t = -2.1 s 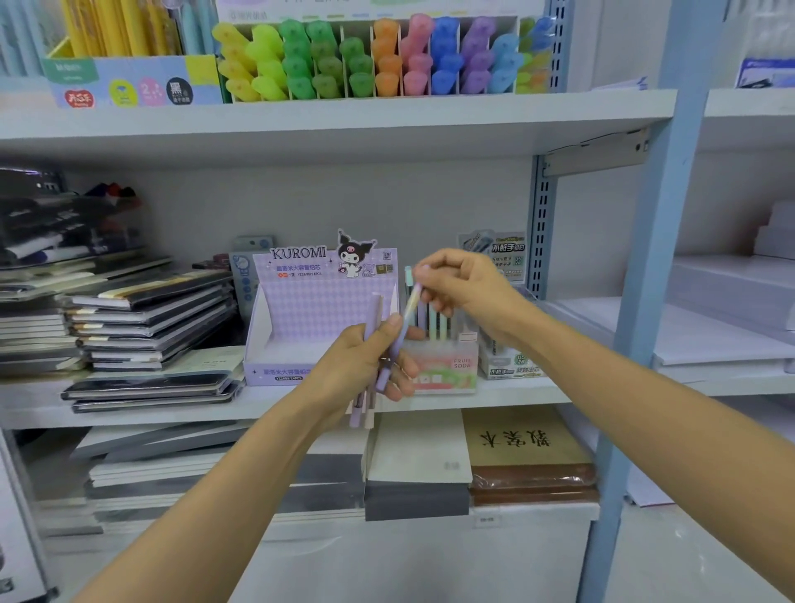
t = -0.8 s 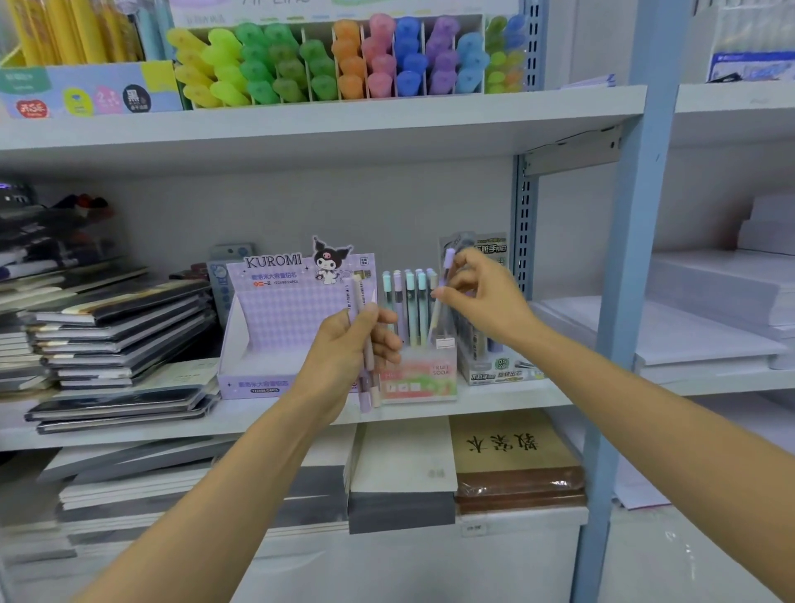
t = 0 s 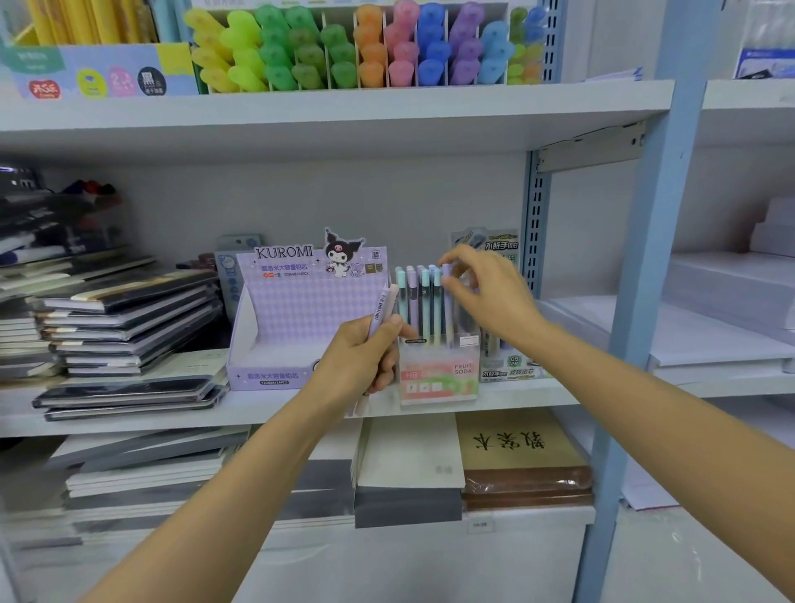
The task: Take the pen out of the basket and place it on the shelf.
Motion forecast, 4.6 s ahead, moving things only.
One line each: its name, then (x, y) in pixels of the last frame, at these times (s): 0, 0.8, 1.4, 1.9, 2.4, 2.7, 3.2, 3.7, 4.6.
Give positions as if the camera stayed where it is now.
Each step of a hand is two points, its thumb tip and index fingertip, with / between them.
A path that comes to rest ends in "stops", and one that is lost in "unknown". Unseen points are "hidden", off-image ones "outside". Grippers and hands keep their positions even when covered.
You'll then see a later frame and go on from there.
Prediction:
pale pink pen: (379, 338) (421, 289) (431, 307) (448, 304) (439, 316) stops
lilac pen: (370, 348) (342, 346) (353, 293) (377, 333) (382, 332) (396, 321) (393, 294) (426, 291) (413, 311)
left hand: (396, 315)/(412, 337) (379, 310)/(394, 321) (396, 273)/(393, 278) (385, 308)/(403, 312) (394, 312)/(409, 312) (407, 313)/(419, 311) (373, 285)/(375, 282) (422, 294)/(413, 271) (400, 373)/(409, 320)
right hand: (443, 273)/(442, 260) (464, 255)/(461, 252) (422, 292)/(409, 280) (446, 292)/(453, 280) (440, 274)/(439, 266) (428, 262)/(417, 245) (438, 313)/(434, 310) (418, 261)/(410, 257) (427, 281)/(426, 260)

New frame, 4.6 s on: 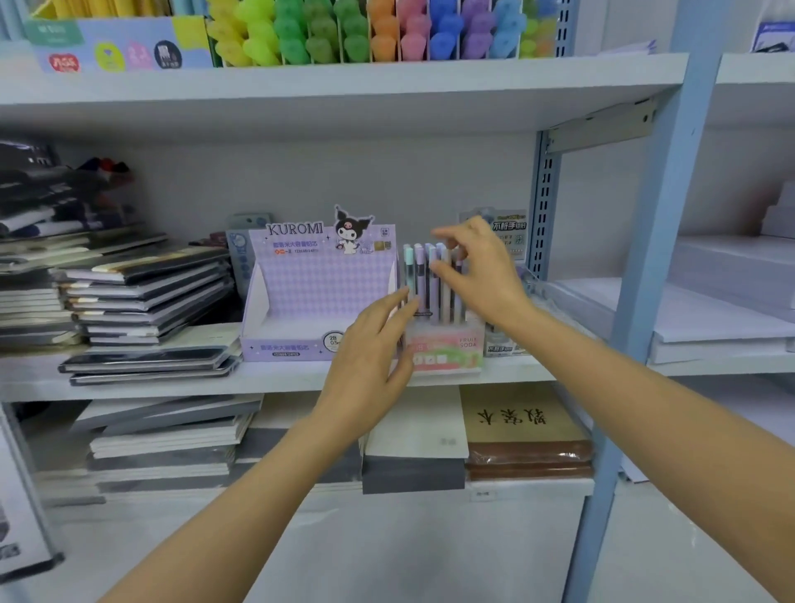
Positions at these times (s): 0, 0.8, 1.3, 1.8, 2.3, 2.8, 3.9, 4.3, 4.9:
left hand: (408, 346)/(417, 295) outside outside outside outside outside outside outside outside
right hand: (435, 258)/(434, 238) outside outside outside outside outside outside outside outside

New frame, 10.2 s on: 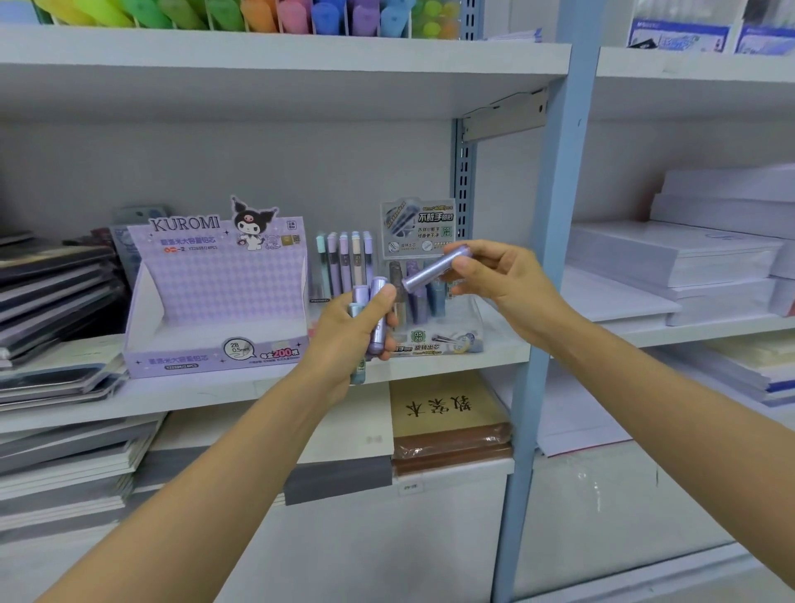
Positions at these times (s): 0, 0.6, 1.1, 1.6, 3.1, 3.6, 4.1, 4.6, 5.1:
metallic purple tube: (436, 269) (427, 299) (424, 303) stops
metallic purple tube: (378, 316) (375, 327) (395, 328) (404, 319) (456, 279) stops
metallic purple tube: (361, 308) (360, 322) (378, 330) (360, 314) (386, 311) (385, 308) (390, 307) (411, 290) (431, 308)
metallic blue tube: (356, 343) (350, 355) (362, 357) (351, 345) (361, 350) (355, 348) (358, 345) (363, 334) (385, 312)
left hand: (392, 286)/(395, 308) (400, 315)/(387, 324) (419, 328)/(406, 327) (393, 296)/(389, 300) (397, 304)/(395, 313) (392, 302)/(394, 307) (397, 302)/(394, 307) (409, 296)/(405, 287) (433, 303)/(425, 297)
right hand: (455, 265)/(443, 252) (422, 300)/(414, 281) (407, 295)/(394, 284) (426, 332)/(424, 332) (458, 272)/(456, 259) (456, 277)/(454, 265) (450, 266)/(450, 264) (440, 294)/(437, 286) (428, 286)/(422, 279)

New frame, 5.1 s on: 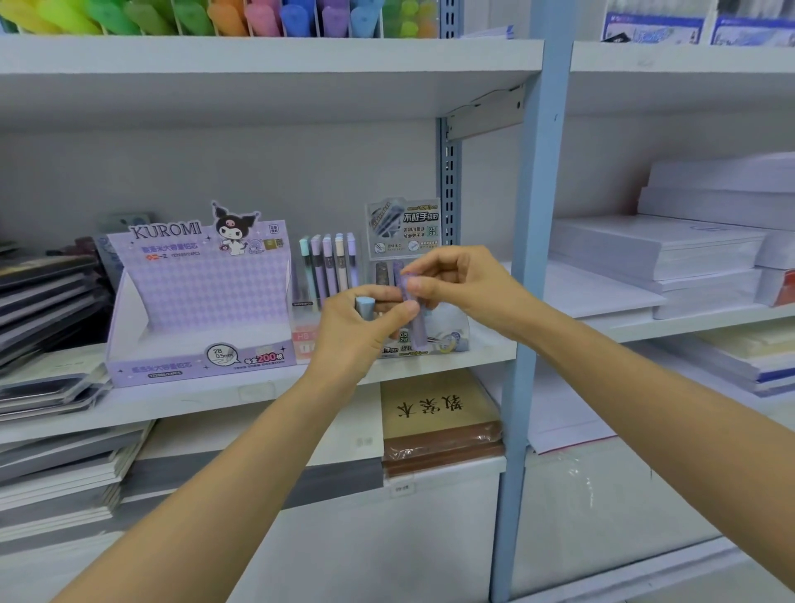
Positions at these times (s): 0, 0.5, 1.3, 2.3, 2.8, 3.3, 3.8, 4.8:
metallic purple tube: (412, 308) (446, 285) (435, 284) hidden hidden hidden hidden hidden
metallic blue tube: (365, 313) (369, 318) (381, 320) (413, 302) (433, 297) (425, 301) hidden hidden
left hand: (413, 303)/(406, 297) (369, 288)/(382, 290) (392, 321)/(389, 300) (408, 296)/(418, 276) (394, 384)/(398, 326) (397, 381)/(402, 323) outside/(281, 576) outside
right hand: (408, 286)/(402, 279) (454, 267)/(449, 259) (432, 261)/(424, 250) (409, 283)/(397, 264) (429, 289)/(443, 278) (423, 298)/(427, 286) (293, 566)/(292, 570) outside

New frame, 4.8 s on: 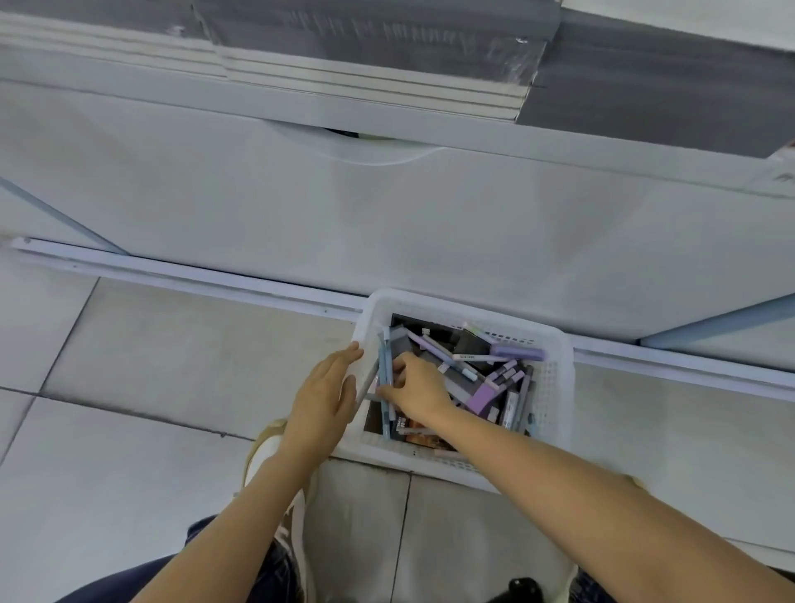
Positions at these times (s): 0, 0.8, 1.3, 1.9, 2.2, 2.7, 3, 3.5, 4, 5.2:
light blue pens: (386, 383) (309, 368) (336, 359) (331, 382) (349, 376) (375, 326) (371, 185) hidden hidden hidden
grey pen: (366, 383) (363, 393) (369, 347) (343, 355) (362, 362) (388, 311) (388, 152) hidden hidden hidden
pale pink pen: (436, 429) (436, 429) (436, 429) (436, 429) (428, 431) (419, 293) (422, 143) hidden hidden hidden
grey pen: hidden hidden (398, 404) (418, 411) (427, 414) (472, 295) (582, 236) hidden hidden hidden
left hand: (348, 376)/(359, 349) (309, 343)/(322, 356) (371, 351)/(358, 362) (356, 357)/(349, 376) (373, 368)/(363, 386) (428, 318)/(420, 339) (449, 170)/(459, 199) unknown
right hand: (376, 386)/(388, 370) (362, 417)/(360, 395) (366, 331)/(365, 331) (377, 376)/(375, 373) (419, 438)/(430, 426) (423, 281)/(427, 292) (518, 171)/(464, 205) unknown

